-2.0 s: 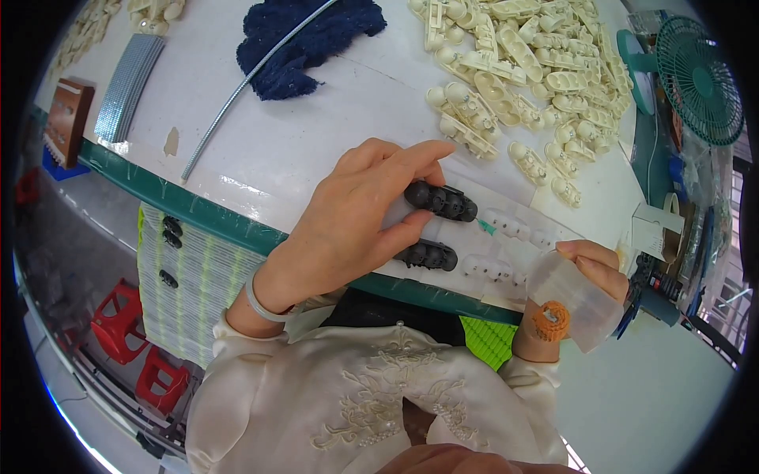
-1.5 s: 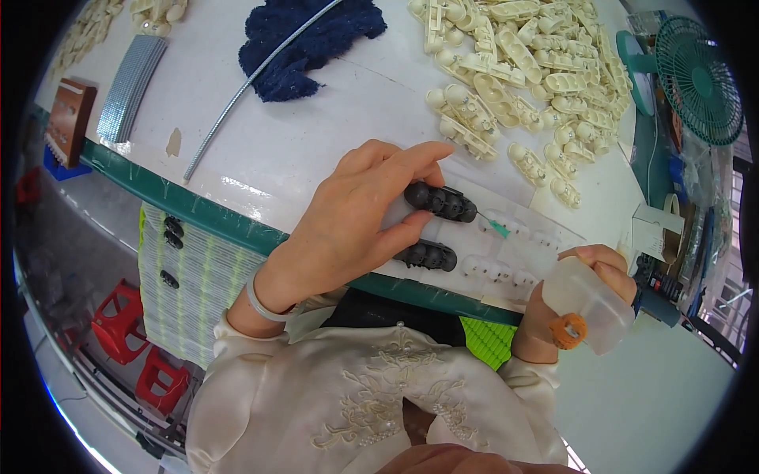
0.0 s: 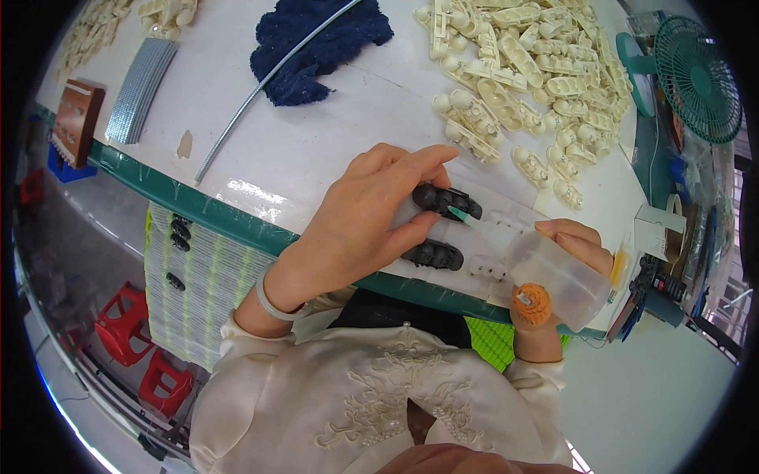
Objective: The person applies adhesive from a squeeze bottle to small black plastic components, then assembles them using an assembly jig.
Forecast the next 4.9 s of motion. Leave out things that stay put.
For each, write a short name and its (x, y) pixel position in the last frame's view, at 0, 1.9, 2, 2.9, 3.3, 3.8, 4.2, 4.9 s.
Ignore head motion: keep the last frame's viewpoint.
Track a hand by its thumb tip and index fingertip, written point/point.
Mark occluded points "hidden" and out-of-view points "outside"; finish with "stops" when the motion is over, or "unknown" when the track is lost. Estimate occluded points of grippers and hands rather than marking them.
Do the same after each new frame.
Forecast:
translucent glue squeeze bottle with green tip: (555, 277) (583, 287) (581, 288) (564, 341) (550, 330) (543, 341) (532, 330) (556, 323)
right hand: (508, 273)/(559, 237) (548, 268)/(580, 254) (545, 267)/(577, 253) (556, 327)/(565, 307) (544, 311)/(557, 296) (525, 330)/(552, 299) (504, 312)/(527, 285) (538, 295)/(553, 280)

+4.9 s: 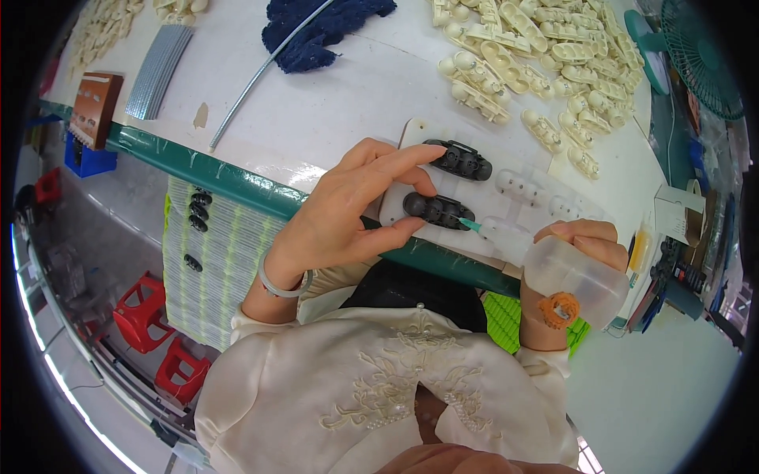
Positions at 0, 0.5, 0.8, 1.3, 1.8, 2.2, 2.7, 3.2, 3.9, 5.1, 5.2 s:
translucent glue squeeze bottle with green tip: (572, 280) (560, 277) (565, 277) (571, 278) (632, 302) (655, 301) (664, 169) (662, 177) stops
long thin silver strip: (268, 60) (268, 60) (268, 60) (268, 60) (268, 60) (268, 60) (268, 60) (308, 25) (261, 10) outside outside
left hand: (407, 223)/(441, 151) (408, 222)/(441, 152) (406, 222)/(439, 153) (407, 224)/(438, 151) (403, 225)/(416, 145) (347, 181)/(342, 118) (317, 75)/(301, 47) (342, 11)/outside outside outside outside
right hand: (554, 257)/(568, 242) (531, 264)/(553, 235) (530, 264)/(557, 242) (538, 241)/(570, 240) (612, 343)/(640, 290) (650, 298)/(666, 297) (648, 159)/(667, 162) (663, 215)/(693, 218) outside outside outside

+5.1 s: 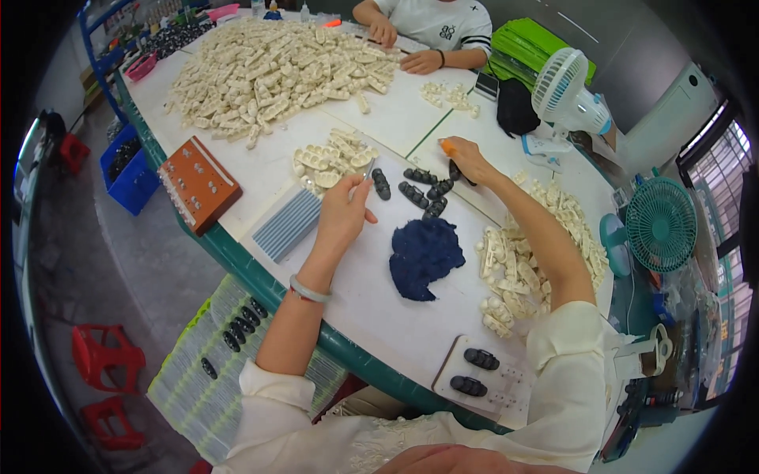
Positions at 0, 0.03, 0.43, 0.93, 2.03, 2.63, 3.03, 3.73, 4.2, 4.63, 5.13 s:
long thin silver strip: (352, 196) (355, 193) (355, 194) (397, 272) (417, 418) (429, 420) (426, 416) (429, 424) (407, 422) (425, 419) (431, 428)
bunch of small black plastic components: (425, 190) (423, 188) (404, 201) (390, 229) stops
left hand: (363, 181)/(366, 184) (367, 182)/(369, 185) (373, 185)/(374, 192) (437, 267)/(443, 259) (468, 425)/(474, 415) (462, 430)/(468, 419) (465, 427)/(470, 416) (463, 432)/(466, 422) (440, 420)/(444, 414) (454, 418)/(466, 418) (466, 429)/(476, 426)
right hand: (443, 148)/(439, 143) (440, 154)/(433, 147) (417, 196)/(403, 181) (484, 280)/(480, 236) (489, 423)/(481, 419) (478, 428)/(471, 428) (482, 427)/(477, 422) (476, 430)/(472, 429) (482, 446)/(484, 444) (556, 413)/(561, 410) (539, 411)/(544, 406)

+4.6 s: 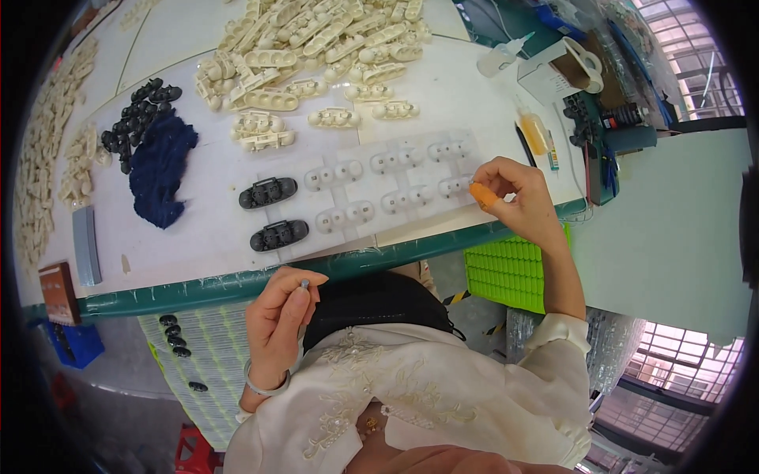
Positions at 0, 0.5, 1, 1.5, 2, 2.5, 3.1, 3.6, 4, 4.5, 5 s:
long thin silver strip: (299, 302) (321, 299) (296, 303) (293, 319) (218, 291) (227, 288) (239, 298) (211, 279) (222, 284) (216, 279) (221, 273)
left hand: (301, 292)/(319, 280) (343, 289)/(356, 276) (352, 285)/(345, 270) (336, 325)/(332, 310) (245, 253)/(241, 246) (262, 250)/(257, 242) (282, 294)/(272, 283) (241, 237)/(235, 227) (263, 235)/(256, 228) (253, 229)/(244, 219) (259, 213)/(245, 197)
right hand: (472, 193)/(478, 186) (440, 205)/(442, 194) (372, 272)/(363, 273) (346, 270)/(341, 265) (311, 185)/(322, 183) (297, 215)/(294, 213) (298, 282)/(296, 283) (282, 184)/(267, 175) (286, 179)/(261, 178) (276, 181)/(258, 171) (273, 184)/(271, 178)

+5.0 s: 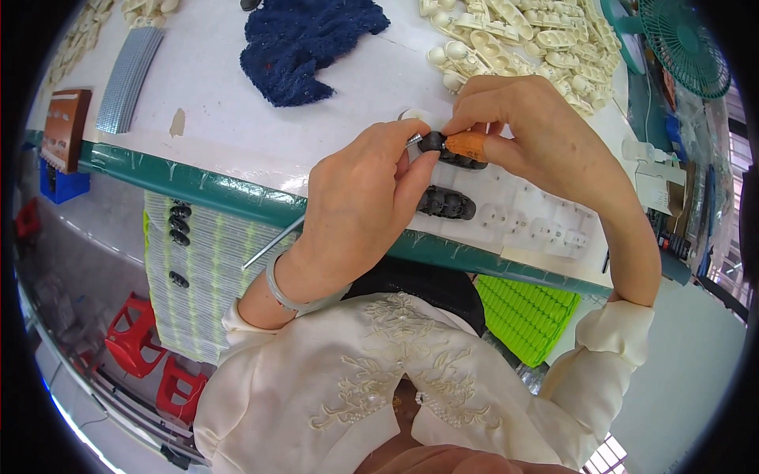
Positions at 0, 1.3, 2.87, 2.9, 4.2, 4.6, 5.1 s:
long thin silver strip: (330, 199) (345, 251) (365, 262) (365, 262) (375, 272) (365, 268) (367, 275)
left hand: (424, 160)/(418, 133) (413, 227)/(406, 201) (430, 249)/(434, 235) (430, 249)/(434, 235) (434, 276)/(433, 265) (427, 273)/(423, 261) (431, 282)/(430, 269)
right hand: (468, 145)/(463, 134) (455, 213)/(441, 208) (479, 227)/(482, 214) (479, 227)/(482, 214) (461, 269)/(450, 270) (457, 264)/(442, 266) (457, 280)/(448, 275)

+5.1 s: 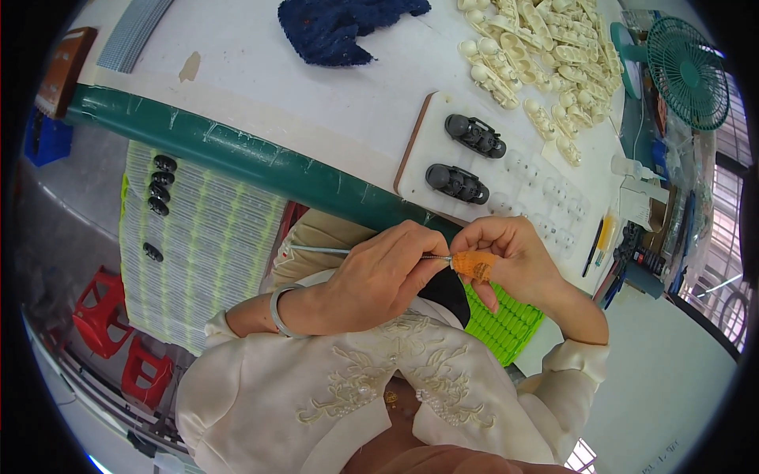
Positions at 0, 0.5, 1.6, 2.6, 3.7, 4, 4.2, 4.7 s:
long thin silver strip: (370, 254) (358, 269) (346, 229) (395, 274) (483, 243) (502, 236) (488, 260) (473, 270)
slim black craft knife: (593, 248) (593, 248) (593, 248) (593, 248) (593, 248) (593, 248) (593, 237) (580, 263)
left hand: (435, 266)/(437, 251) (409, 285)/(414, 279) (425, 236)/(427, 221) (434, 279)/(442, 268) (530, 231)/(539, 226) (509, 238)/(512, 231) (503, 255)/(511, 249) (490, 260)/(501, 255)
right hand: (461, 265)/(451, 260) (482, 248)/(478, 235) (465, 211)/(468, 179) (447, 302)/(460, 282) (543, 264)/(559, 256) (587, 252)/(599, 248) (585, 244)/(595, 239) (568, 267)/(579, 259)

